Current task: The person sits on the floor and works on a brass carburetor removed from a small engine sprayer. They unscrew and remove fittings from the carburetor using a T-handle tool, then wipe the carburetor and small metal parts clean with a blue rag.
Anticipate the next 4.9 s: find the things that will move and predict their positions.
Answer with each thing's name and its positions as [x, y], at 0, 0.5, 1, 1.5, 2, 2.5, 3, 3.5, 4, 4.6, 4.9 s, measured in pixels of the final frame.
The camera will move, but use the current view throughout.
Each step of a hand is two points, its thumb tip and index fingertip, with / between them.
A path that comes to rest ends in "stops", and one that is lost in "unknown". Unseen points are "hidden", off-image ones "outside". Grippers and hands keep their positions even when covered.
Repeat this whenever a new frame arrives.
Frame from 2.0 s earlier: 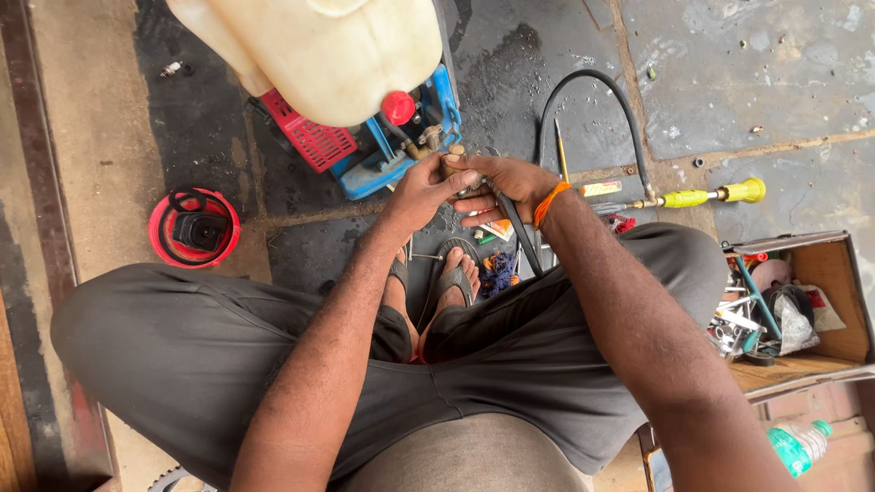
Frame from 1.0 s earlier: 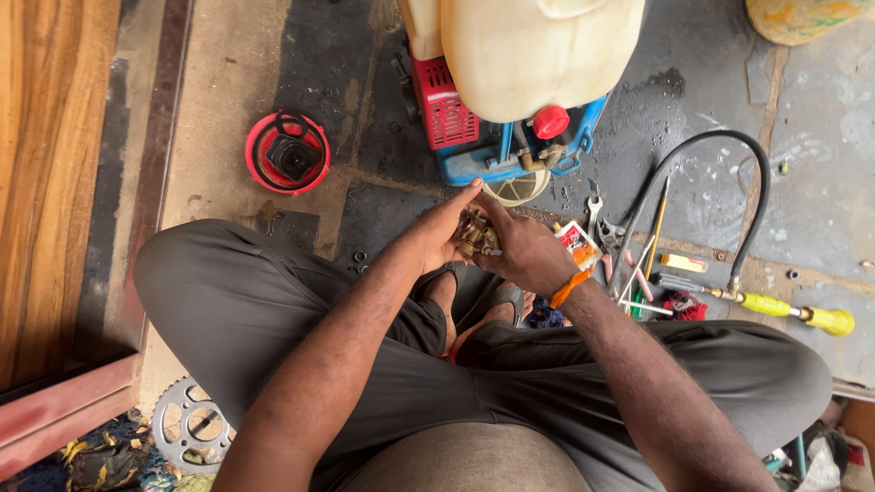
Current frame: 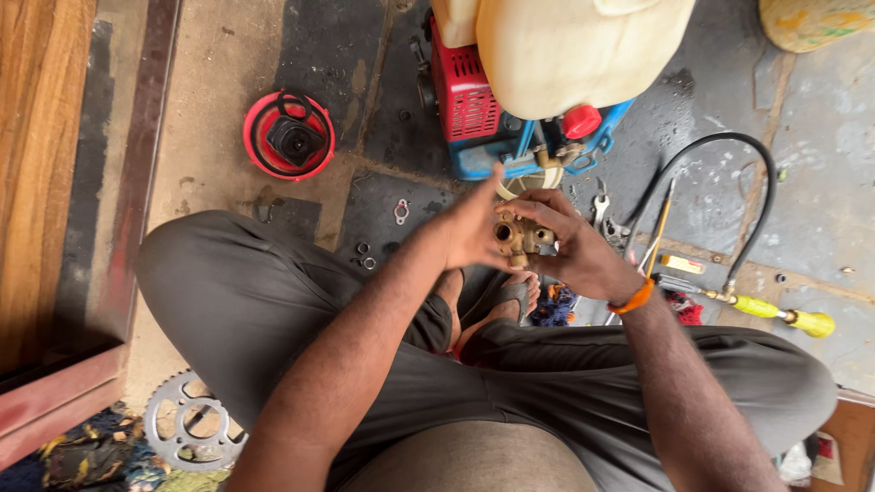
brass carburetor body: [520, 236] [565, 236] [564, 227] [558, 224] [556, 224] [517, 177] [553, 211] [568, 220] [565, 212] [576, 213] [568, 216]
pair of brass rings: hidden hidden hidden [566, 243] [563, 242] [498, 253] [427, 208] [419, 212] stops
left hand: [492, 162]/[517, 200] [570, 193]/[606, 226] [554, 190]/[569, 202] [549, 191]/[562, 204] [545, 190]/[559, 206] [501, 141]/[526, 167] [540, 170]/[560, 202] [558, 178]/[573, 213] [553, 170]/[568, 196] [573, 169]/[599, 202] [568, 170]/[589, 203]
right hand: [518, 269]/[501, 210] [608, 275]/[636, 212] [546, 275]/[566, 243] [550, 258]/[566, 244] [548, 258]/[569, 244] [520, 252]/[496, 249] [421, 204]/[421, 203] [424, 215]/[430, 204] [543, 295]/[576, 289] [530, 281]/[552, 301] [518, 291]/[527, 308]

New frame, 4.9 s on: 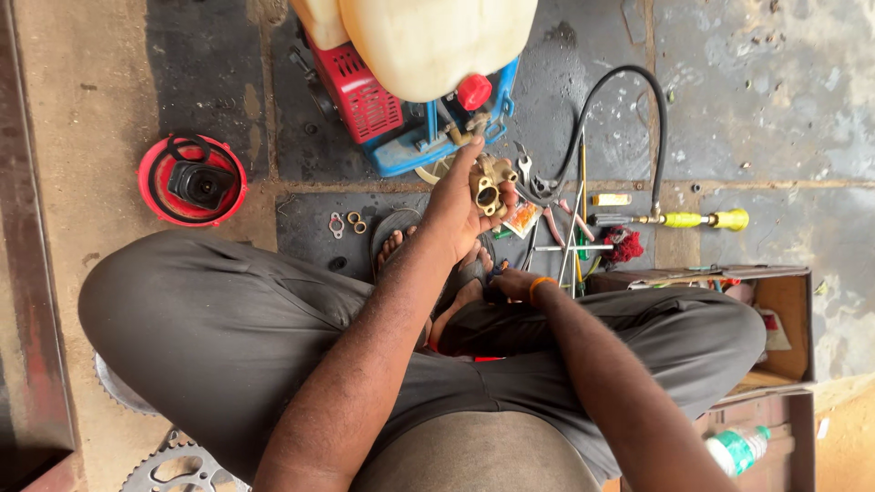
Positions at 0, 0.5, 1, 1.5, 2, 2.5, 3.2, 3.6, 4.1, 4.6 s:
brass carburetor body: [491, 184] [486, 184] [481, 180] [473, 181] [476, 195] [468, 198] [473, 198] stops
small green screwdriver: [503, 234] [504, 234] [498, 243] [539, 235] [484, 217] [471, 214] [477, 219] [477, 222] stops
left hand: [477, 142]/[507, 168] [473, 142]/[501, 168] [465, 137]/[498, 162] [447, 147]/[482, 167] [454, 159]/[486, 181] [436, 161]/[477, 181] [441, 157]/[479, 185] stops
right hand: [471, 270]/[486, 282] [496, 239]/[507, 224] [497, 245]/[510, 241] [544, 227]/[536, 239] [490, 223]/[474, 247] [471, 224]/[469, 240] [479, 227]/[464, 256] [480, 229]/[468, 259] [471, 234]/[467, 248] [476, 239]/[472, 264]

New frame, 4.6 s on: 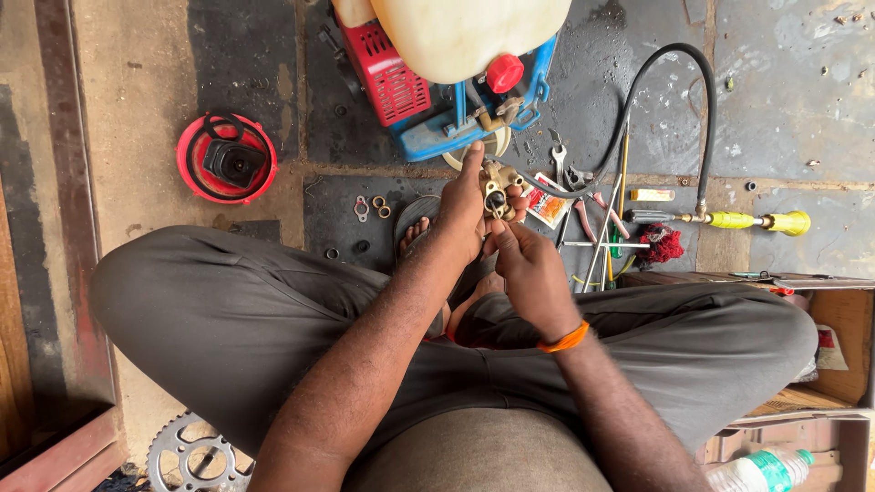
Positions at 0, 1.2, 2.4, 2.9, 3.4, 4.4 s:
brass carburetor body: [499, 190] [503, 192] [493, 183] [494, 189] [483, 201] [481, 212]
small green screwdriver: [498, 216] [503, 217] [539, 209] [621, 122] [594, 191] [561, 272]
black rubber seal rings: hidden [498, 207] [543, 198] [605, 105] [579, 88] [579, 88]
left hand: [474, 143]/[508, 177] [482, 146]/[514, 179] [474, 136]/[512, 170] [489, 137]/[524, 172] [483, 160]/[500, 177] [481, 177]/[489, 190]
right hand: [497, 229]/[492, 255] [502, 222]/[488, 254] [540, 218]/[522, 235] [630, 105]/[591, 116] [567, 209]/[568, 207] [594, 225]/[611, 227]

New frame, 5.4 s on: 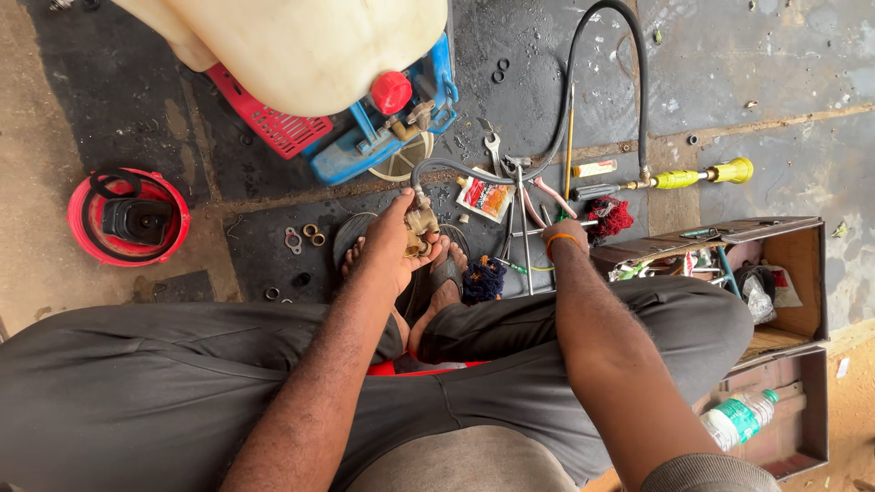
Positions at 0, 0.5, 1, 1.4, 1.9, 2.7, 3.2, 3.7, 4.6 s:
brass carburetor body: [420, 230] [424, 222] [429, 232] [420, 239] [426, 244] [421, 246] [430, 257] [431, 247] [416, 252]
steel T-handle wrench: [558, 228] [583, 211] [703, 295] hidden hidden hidden hidden hidden hidden
left hand: [407, 192]/[424, 208] [415, 191]/[434, 194] [425, 191]/[446, 210] [421, 200]/[439, 221] [425, 200]/[441, 220] [420, 199]/[441, 211] [436, 209]/[452, 226] [435, 205]/[449, 219] [416, 205]/[430, 237]
right hand: [548, 232]/[562, 232] [559, 217]/[577, 210] [770, 137]/[675, 169] outside/[822, 219] outside/[810, 241] [857, 183]/[817, 211] [841, 175]/[806, 195] [844, 172]/[804, 181] [741, 182]/[729, 171]

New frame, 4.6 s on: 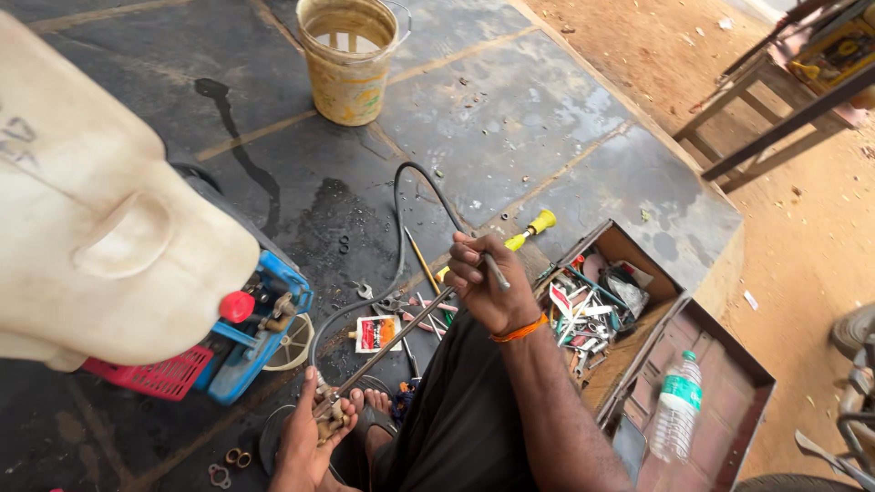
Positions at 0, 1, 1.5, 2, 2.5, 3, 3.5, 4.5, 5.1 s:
brass carburetor body: [328, 413] [345, 412] [359, 409] [361, 406] [358, 406] [359, 407] [358, 408] [353, 395] [376, 406]
steel T-handle wrench: [410, 325] [395, 320] [401, 282] [371, 313] [354, 304] [376, 308] [376, 324] [460, 296] [483, 317]
left hand: [308, 374]/[336, 393] [322, 366]/[351, 396] [339, 362]/[373, 384] [336, 363]/[376, 378] [332, 364]/[373, 378] [333, 363]/[376, 378] [336, 364]/[378, 377] [327, 361]/[363, 377] [354, 367]/[380, 388]
right hand: [470, 241]/[462, 238] [446, 246]/[404, 221] [431, 224]/[423, 189] [419, 226]/[378, 245] [410, 234]/[381, 209] [423, 232]/[389, 218] [480, 200]/[438, 251] [534, 215]/[522, 222] [549, 247]/[533, 243]

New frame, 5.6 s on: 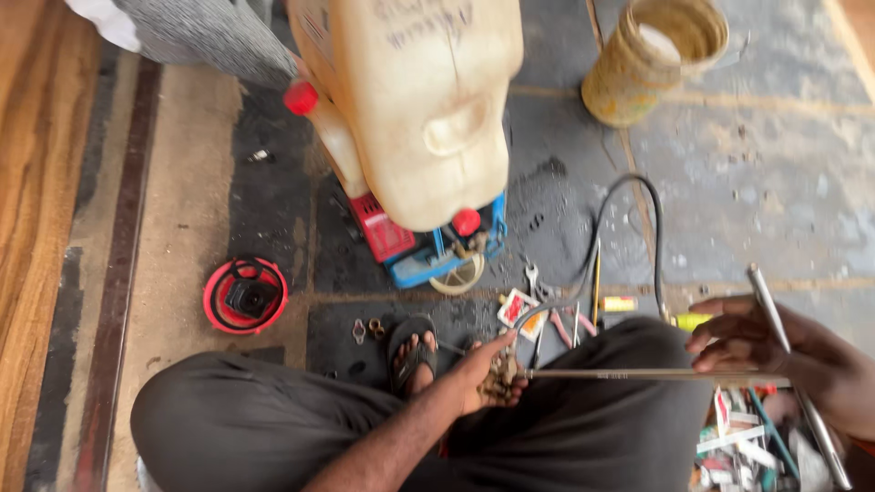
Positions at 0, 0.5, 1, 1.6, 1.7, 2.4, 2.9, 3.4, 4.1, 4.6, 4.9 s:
brass carburetor body: [502, 376] [501, 348] [491, 347] [488, 346] [486, 346] [488, 351] [491, 352] [500, 359] [497, 347] stops
steel T-handle wrench: [656, 374] [640, 298] [615, 281] [626, 278] [614, 276] [624, 283] [613, 285] [628, 316] [669, 300] [587, 330] [585, 338]
left hand: [510, 331]/[519, 368] [499, 301]/[525, 338] [486, 302]/[511, 334] [483, 299]/[510, 330] [483, 298]/[508, 330] [485, 306]/[510, 337] [485, 306]/[509, 335] [497, 315]/[523, 347] [497, 303]/[513, 338] [495, 294]/[514, 318] [491, 299]/[514, 329]
right hand: [740, 339]/[701, 304] [748, 208]/[692, 184] [716, 243]/[694, 215] [673, 244]/[763, 231] [704, 242]/[723, 217] [706, 256]/[713, 227] [696, 239]/[694, 224] [755, 245]/[687, 258] [804, 218]/[748, 228] [583, 328]/[573, 330] [582, 331]/[576, 337]

